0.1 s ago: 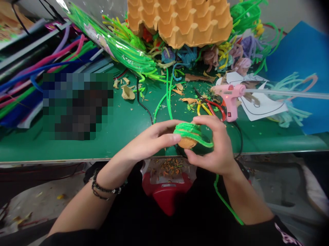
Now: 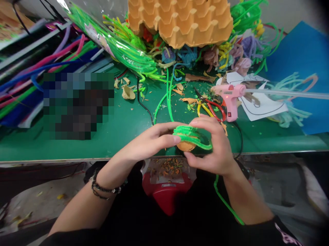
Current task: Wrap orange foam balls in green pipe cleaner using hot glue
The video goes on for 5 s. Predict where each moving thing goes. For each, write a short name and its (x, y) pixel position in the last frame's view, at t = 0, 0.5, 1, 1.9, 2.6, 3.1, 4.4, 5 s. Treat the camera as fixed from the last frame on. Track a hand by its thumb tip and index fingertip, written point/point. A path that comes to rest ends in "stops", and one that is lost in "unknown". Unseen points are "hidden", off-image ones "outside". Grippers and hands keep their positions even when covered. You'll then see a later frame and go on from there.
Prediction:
orange foam ball partly wrapped in green: (186, 138) (183, 143) (182, 143) (180, 131) (180, 132) (180, 134) (182, 138) (177, 135)
green pipe cleaner: (216, 178) (215, 179) (216, 180) (214, 176) (214, 174) (214, 171) (209, 163) (212, 163)
left hand: (184, 139)/(193, 135) (175, 148)/(190, 140) (173, 147)/(187, 144) (172, 140)/(182, 124) (171, 141)/(183, 124) (171, 143)/(183, 126) (172, 147)/(188, 137) (169, 141)/(186, 138)
right hand: (186, 149)/(189, 126) (186, 153)/(182, 133) (186, 153)/(180, 133) (189, 139)/(193, 129) (194, 134)/(196, 134) (196, 134)/(199, 136) (202, 139)/(200, 142) (202, 139)/(200, 136)

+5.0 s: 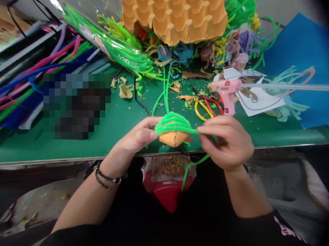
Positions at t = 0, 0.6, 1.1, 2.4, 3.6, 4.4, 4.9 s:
orange foam ball partly wrapped in green: (173, 131) (173, 126) (175, 127) (178, 129) (179, 138) (176, 129) (177, 125)
left hand: (165, 136)/(182, 134) (168, 124)/(186, 126) (165, 127)/(184, 132) (179, 143)/(178, 123) (181, 152)/(177, 134) (182, 144)/(177, 126) (183, 137)/(173, 121)
right hand: (197, 134)/(195, 131) (200, 130)/(194, 130) (197, 130)/(194, 130) (197, 128)/(189, 129) (195, 134)/(189, 138) (192, 131)/(186, 132) (198, 128)/(195, 123)

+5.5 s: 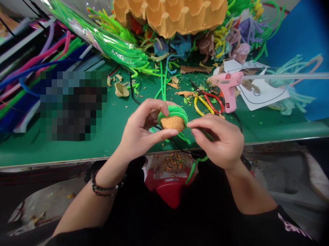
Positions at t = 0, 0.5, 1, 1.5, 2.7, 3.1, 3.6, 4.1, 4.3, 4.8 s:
orange foam ball partly wrapped in green: (173, 120) (177, 122) (182, 128) (181, 128) (182, 128) (183, 130) (177, 126) (174, 122) stops
green pipe cleaner: (206, 159) (205, 159) (208, 154) (207, 156) (204, 159) (203, 159) (210, 152) (205, 147) (203, 145) (207, 158)
left hand: (180, 134)/(169, 116) (184, 138)/(175, 123) (187, 146)/(181, 134) (185, 141)/(182, 128) (183, 135)/(188, 122) (181, 133)/(188, 127) (183, 142)/(183, 113) (179, 133)/(184, 108) (181, 133)/(184, 110) (179, 128)/(182, 113)
right hand: (191, 128)/(186, 128) (193, 131)/(192, 126) (190, 132)/(193, 127) (190, 129)/(192, 126) (185, 131)/(191, 129) (185, 132)/(191, 130) (206, 119)/(201, 126) (209, 117)/(202, 126) (201, 120)/(197, 121) (193, 128)/(190, 127)

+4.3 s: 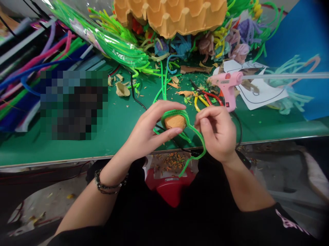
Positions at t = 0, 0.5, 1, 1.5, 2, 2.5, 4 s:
orange foam ball partly wrapped in green: (175, 122) (174, 120) (177, 129) (172, 119) (143, 95) (139, 92) (162, 103)
green pipe cleaner: (204, 143) (208, 156) (210, 154) (218, 129) (188, 72) (178, 72) (198, 59)
pink hot glue gun: (227, 83) (227, 83) (227, 83) (227, 83) (228, 82) hidden (232, 97)
left hand: (182, 132)/(185, 109) (180, 127)/(183, 112) (183, 135)/(186, 121) (178, 123)/(177, 98) (135, 87)/(143, 90) (127, 86)/(138, 88) (170, 110)/(161, 93)
right hand: (201, 119)/(197, 120) (193, 127)/(192, 126) (202, 115)/(197, 114) (231, 100)/(236, 94) (226, 100)/(230, 88) unknown

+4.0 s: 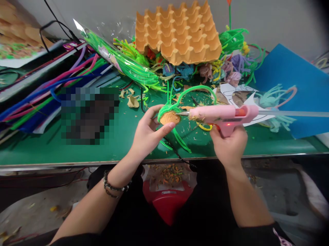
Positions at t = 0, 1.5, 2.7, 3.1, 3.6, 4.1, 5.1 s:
orange foam ball partly wrapped in green: (169, 117) (163, 113) (161, 112) (161, 111) (157, 110) (152, 107) (163, 114)
green pipe cleaner: (199, 87) (191, 81) (186, 82) (184, 87) (184, 86) (176, 73) (186, 93)
pink hot glue gun: (226, 115) (220, 115) (216, 116) (212, 118) (224, 111) (234, 107) (229, 108)
left hand: (176, 123)/(169, 109) (166, 114)/(163, 108) (162, 110)/(163, 111) (161, 108)/(164, 109) (157, 104)/(160, 106) (152, 104)/(153, 103) (172, 121)/(162, 104)
right hand: (214, 127)/(221, 131) (212, 127)/(217, 126) (210, 129)/(212, 124) (204, 128)/(209, 125) (207, 122)/(220, 123) (228, 117)/(235, 108) (190, 127)/(179, 108)

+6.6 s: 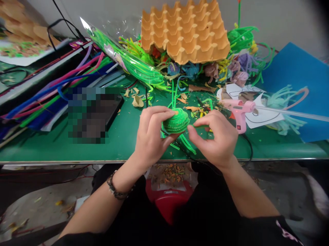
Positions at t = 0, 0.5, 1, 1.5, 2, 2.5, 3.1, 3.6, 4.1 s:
orange foam ball partly wrapped in green: (175, 122) (177, 123) (180, 127) (179, 126) (178, 126) (176, 124) (175, 121) (172, 120) (170, 118)
green pipe cleaner: (209, 102) (204, 125) (208, 107) (204, 105) (203, 106) (201, 108) (200, 109) (198, 112) (198, 113)
left hand: (185, 130)/(177, 114) (188, 132)/(176, 116) (190, 137)/(180, 120) (189, 140)/(176, 122) (189, 138)/(176, 123) (186, 131)/(173, 122) (181, 124)/(173, 120) (177, 121)/(175, 119) (173, 117)/(176, 117)
right hand: (190, 124)/(194, 131) (195, 123)/(201, 131) (196, 126)/(204, 135) (200, 126)/(194, 126) (197, 128)/(189, 129) (198, 128)/(189, 126) (193, 126)/(186, 126) (191, 127)/(183, 126) (189, 129)/(182, 127)

